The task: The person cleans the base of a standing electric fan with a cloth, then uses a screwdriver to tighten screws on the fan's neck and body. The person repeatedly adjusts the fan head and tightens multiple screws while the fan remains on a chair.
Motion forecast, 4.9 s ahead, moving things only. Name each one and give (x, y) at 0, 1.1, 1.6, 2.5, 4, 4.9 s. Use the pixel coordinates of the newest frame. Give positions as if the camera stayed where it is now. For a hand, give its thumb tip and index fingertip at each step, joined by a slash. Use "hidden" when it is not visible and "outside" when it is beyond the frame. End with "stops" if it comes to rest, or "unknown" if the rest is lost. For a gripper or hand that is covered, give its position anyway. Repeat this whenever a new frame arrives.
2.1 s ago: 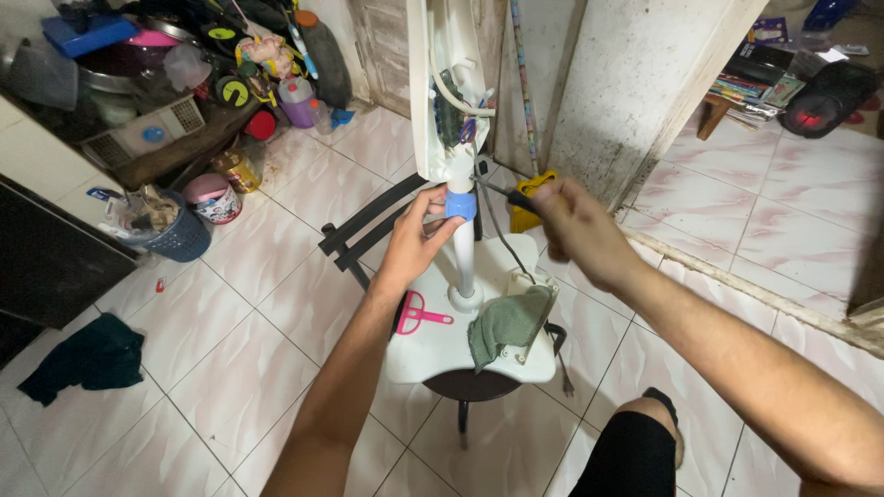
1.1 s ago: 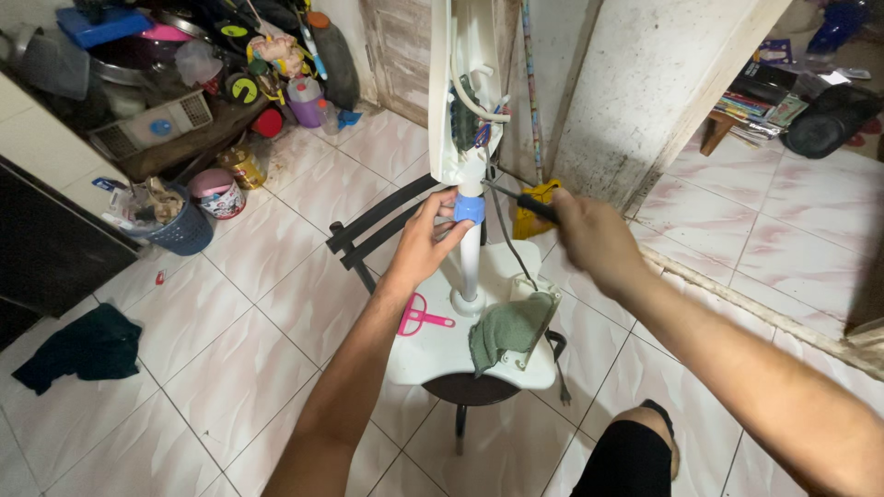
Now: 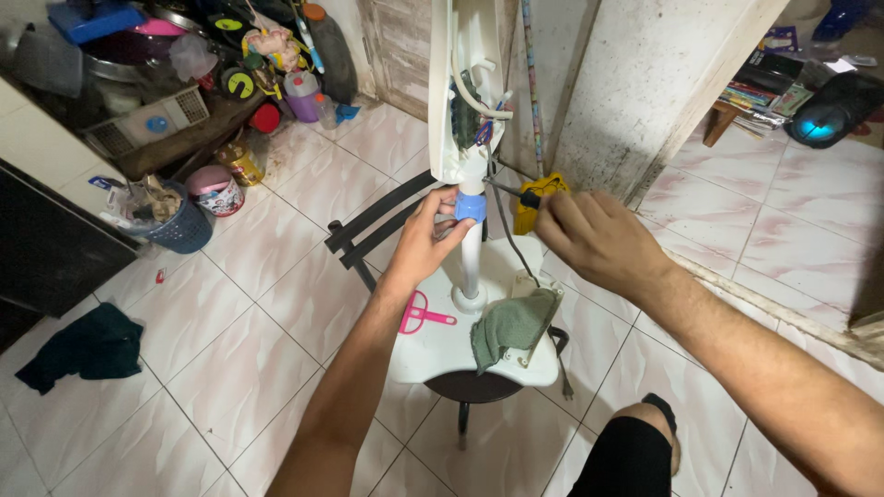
black-handled screwdriver: (528, 199) (529, 201) (534, 206) (529, 204) (516, 158) (519, 163)
white standing electric fan: (471, 188) (472, 189) (472, 188) (474, 189) (461, 142) (466, 162)
left hand: (471, 224)/(460, 192) (471, 223)/(459, 192) (472, 224)/(459, 191) (474, 225)/(461, 195) (471, 181)/(453, 147) (459, 213)/(452, 169)
right hand: (548, 219)/(552, 208) (548, 221)/(543, 192) (547, 219)/(552, 196) (561, 228)/(555, 211) (525, 174)/(544, 171) (529, 155)/(528, 199)

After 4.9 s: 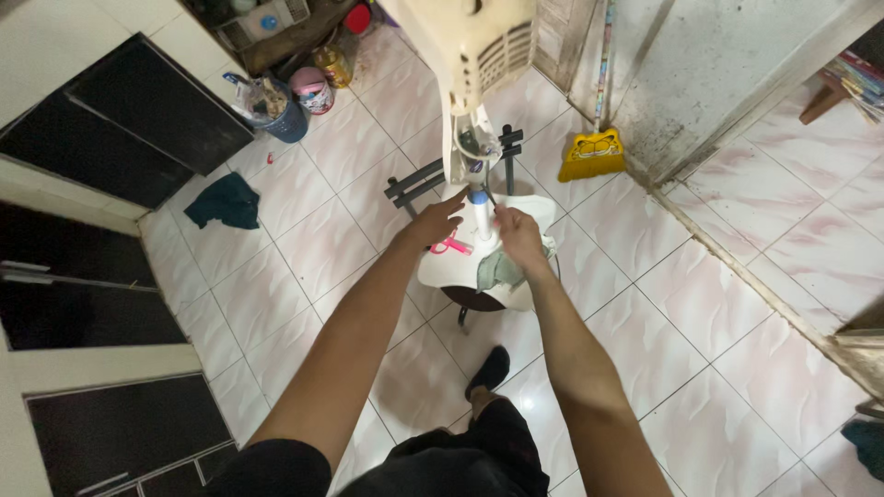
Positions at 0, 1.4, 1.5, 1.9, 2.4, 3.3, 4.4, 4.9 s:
black-handled screwdriver: (496, 208) (576, 252) (578, 242) (573, 242) (611, 225) (623, 303) (647, 297) (594, 283)
grey-green cloth: (497, 271) (497, 271) (508, 274) (523, 272) (507, 270) stops
cream plastic fan neck cover: (523, 277) (523, 277) (523, 277) (535, 267) (542, 256) (513, 322) (506, 272) (469, 267)
left hand: (462, 221)/(466, 191) (525, 297)/(505, 277) (531, 289)/(508, 270) (515, 276)/(506, 270) (503, 267)/(492, 262) (517, 357)/(521, 319) (531, 279)/(502, 278) (478, 282)/(479, 282)
right hand: (500, 208)/(497, 228) (566, 251)/(568, 256) (569, 242)/(568, 242) (568, 243)/(572, 241) (602, 228)/(605, 234) (613, 315)/(609, 319) (635, 303)/(624, 296) (576, 292)/(575, 295)

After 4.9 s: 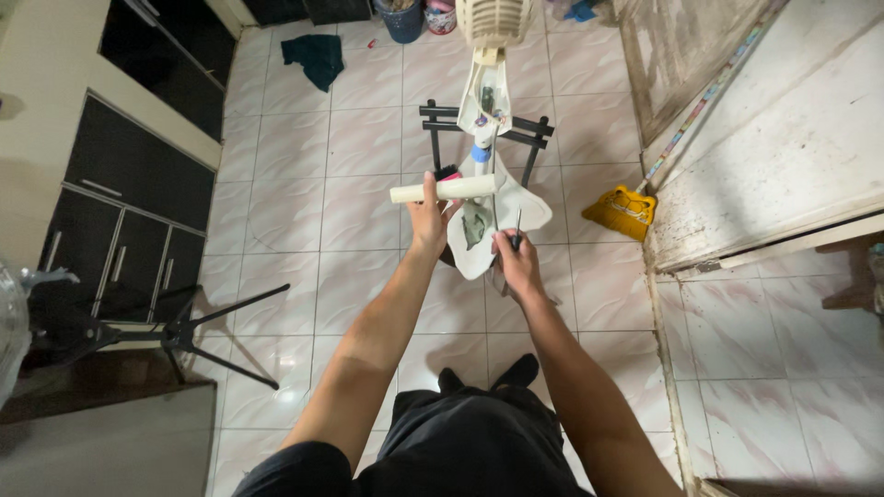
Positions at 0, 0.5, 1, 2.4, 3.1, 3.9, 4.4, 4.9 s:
black-handled screwdriver: (517, 239) (514, 250) (556, 236) (529, 141) (560, 132) (532, 112) stops
cream plastic fan neck cover: (445, 189) (478, 136) (525, 102) (501, 108) (503, 110) (505, 100) stops
left hand: (429, 179)/(433, 184) (503, 136)/(457, 121) (555, 107)/(502, 89) (493, 126)/(481, 99) (490, 126)/(476, 108) (485, 122)/(473, 102) (502, 124)/(488, 88) (498, 127)/(487, 95)
right hand: (499, 236)/(497, 240) (500, 248)/(498, 255) (544, 234)/(538, 236) (507, 141)/(524, 124) (541, 129)/(543, 124) (511, 108)/(534, 94) stops

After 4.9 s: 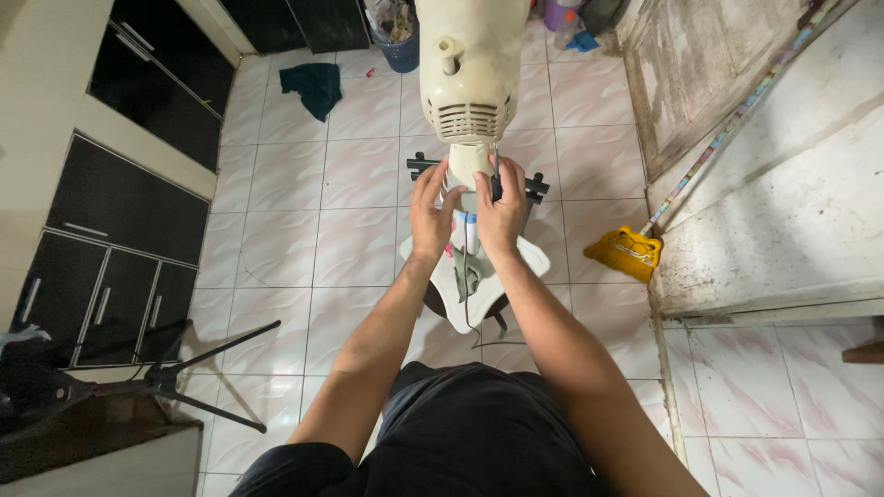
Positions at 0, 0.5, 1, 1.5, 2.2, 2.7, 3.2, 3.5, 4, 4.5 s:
black-handled screwdriver: (496, 179) (526, 191) (504, 195) (522, 187) (502, 178) (513, 195) (493, 181) (470, 173) (471, 175) (476, 182)
cream plastic fan neck cover: (468, 167) (468, 165) (467, 166) (467, 168) (468, 174) (461, 180) (440, 175) (432, 169) (431, 162) (435, 143)
white standing electric fan: (468, 195) (467, 195) (468, 194) (467, 197) (473, 200) (466, 205) (443, 200) (435, 197) (437, 190) (448, 173)
left hand: (462, 192)/(448, 160) (460, 179)/(436, 161) (451, 186)/(444, 173) (448, 189)/(442, 177) (462, 208)/(467, 216) (456, 209)/(460, 225) (445, 211)/(446, 221) (432, 206)/(430, 216) (422, 193)/(422, 190) (416, 146)/(426, 123)
right hand: (478, 175)/(492, 158) (506, 188)/(512, 179) (483, 196)/(502, 181) (487, 190)/(507, 171) (470, 192)/(485, 161) (507, 190)/(495, 185) (472, 192)/(477, 161) (443, 186)/(452, 150) (437, 188)/(462, 171) (458, 185)/(460, 170)

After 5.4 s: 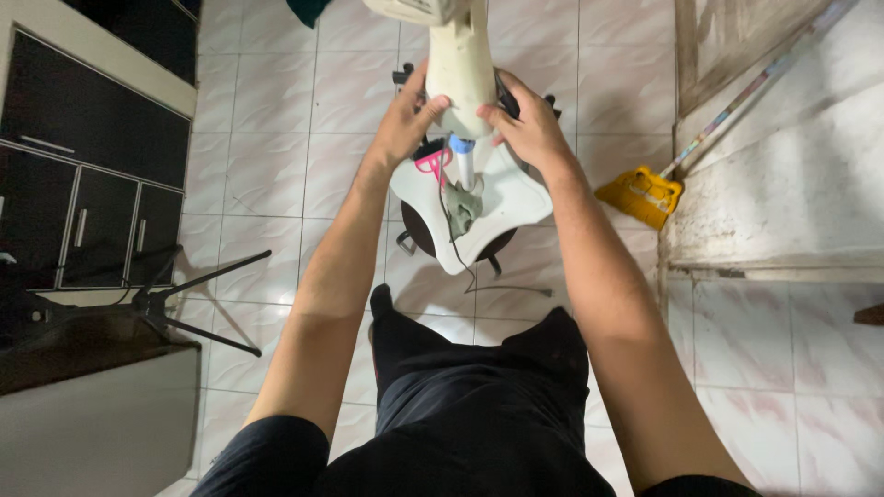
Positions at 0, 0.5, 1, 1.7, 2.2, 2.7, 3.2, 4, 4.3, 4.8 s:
black-handled screwdriver: (506, 99) (519, 204) (524, 187) (563, 179) (511, 152) (501, 175) (521, 144) (523, 143) (527, 122) (526, 131)
cream plastic fan neck cover: (457, 80) (423, 57) (445, 50) (452, 83) (467, 99) (477, 105) (480, 117) (480, 116) (482, 111) (479, 124)
white standing electric fan: (461, 127) (438, 102) (455, 93) (463, 135) (475, 145) (481, 148) (477, 152) stops
left hand: (450, 101)/(439, 56) (411, 62)/(398, 26) (428, 43)/(417, 16) (447, 107)/(425, 56) (437, 112)/(455, 84) (438, 77)/(463, 40) (453, 136)/(448, 109) (471, 162)/(472, 176) (470, 158)/(464, 170) (458, 150)/(458, 101)
right hand: (481, 107)/(489, 69) (510, 208)/(511, 199) (506, 183)/(507, 186) (542, 172)/(536, 173) (471, 146)/(503, 108) (473, 165)/(503, 130) (498, 147)/(513, 99) (485, 151)/(510, 102) (495, 143)/(507, 90) (497, 136)/(516, 91)

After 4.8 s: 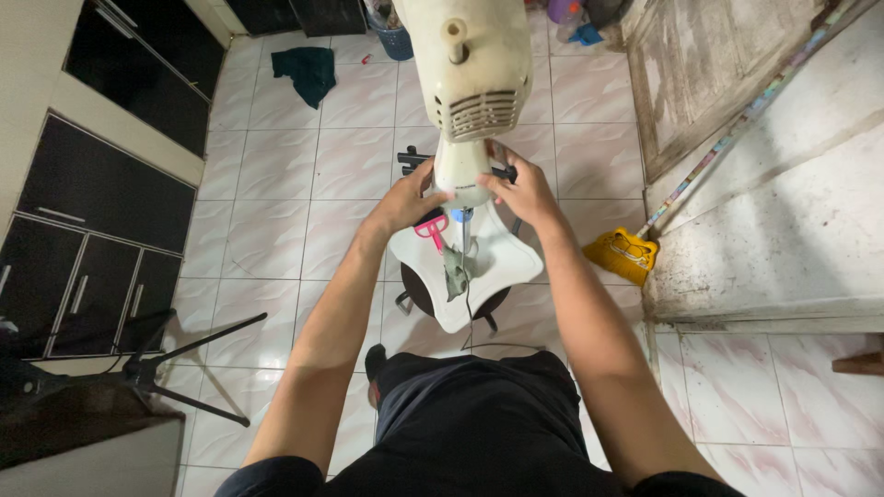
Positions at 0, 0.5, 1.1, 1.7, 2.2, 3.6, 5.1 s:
black-handled screwdriver: (503, 173) (505, 177) (509, 185) (568, 444) outside outside outside
cream plastic fan neck cover: (461, 171) (469, 167) (479, 162) (467, 163) stops
left hand: (448, 191)/(444, 152) (433, 130)/(460, 123) (450, 201)/(451, 164) (442, 242)/(450, 248) outside outside (418, 457)/(424, 447)
right hand: (480, 178)/(492, 142) (480, 176)/(493, 148) (488, 182)/(503, 155) (565, 453)/(576, 436) outside outside outside

